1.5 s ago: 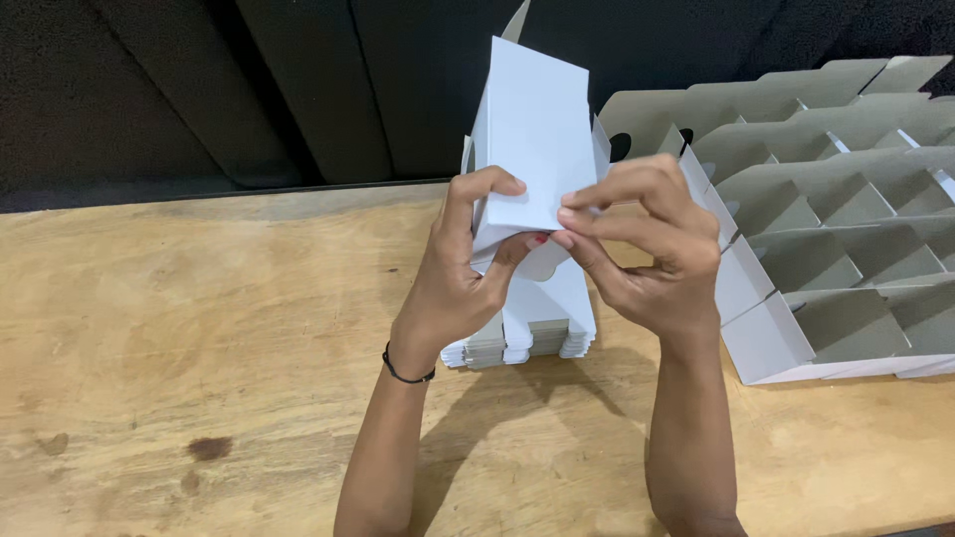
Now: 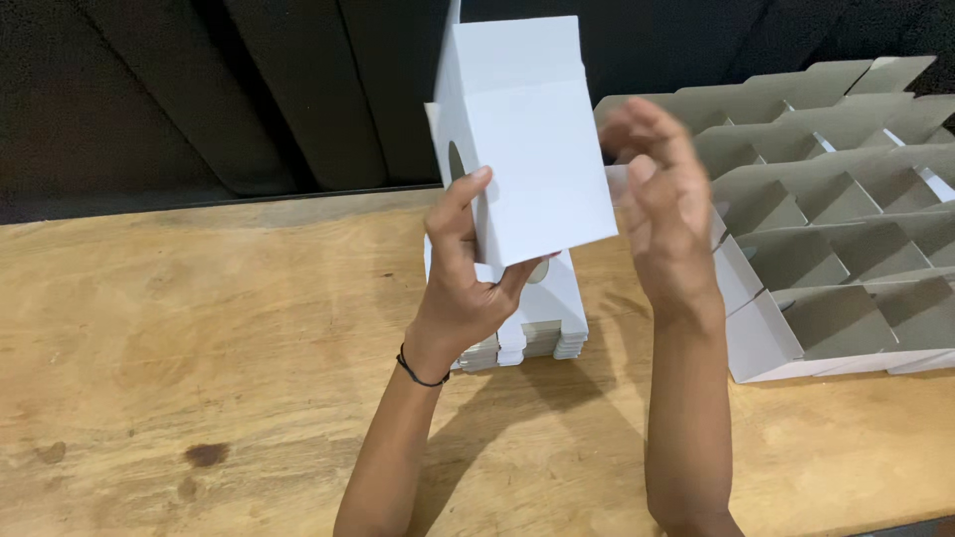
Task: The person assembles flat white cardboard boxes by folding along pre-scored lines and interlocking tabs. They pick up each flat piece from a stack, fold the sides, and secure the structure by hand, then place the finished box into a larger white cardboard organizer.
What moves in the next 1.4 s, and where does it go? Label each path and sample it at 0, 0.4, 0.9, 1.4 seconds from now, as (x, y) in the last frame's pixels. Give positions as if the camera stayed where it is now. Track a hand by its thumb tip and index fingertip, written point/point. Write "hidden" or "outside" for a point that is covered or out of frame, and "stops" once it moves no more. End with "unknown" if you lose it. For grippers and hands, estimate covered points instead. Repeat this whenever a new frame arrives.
white cardboard box: (522, 149) (574, 136) (526, 158) (497, 171)
left hand: (548, 262)/(478, 188) (507, 282)/(502, 172) (444, 211)/(483, 163) (400, 208)/(460, 163)
right hand: (639, 173)/(632, 110) (607, 215)/(573, 152) (508, 287)/(639, 117) (518, 246)/(536, 174)

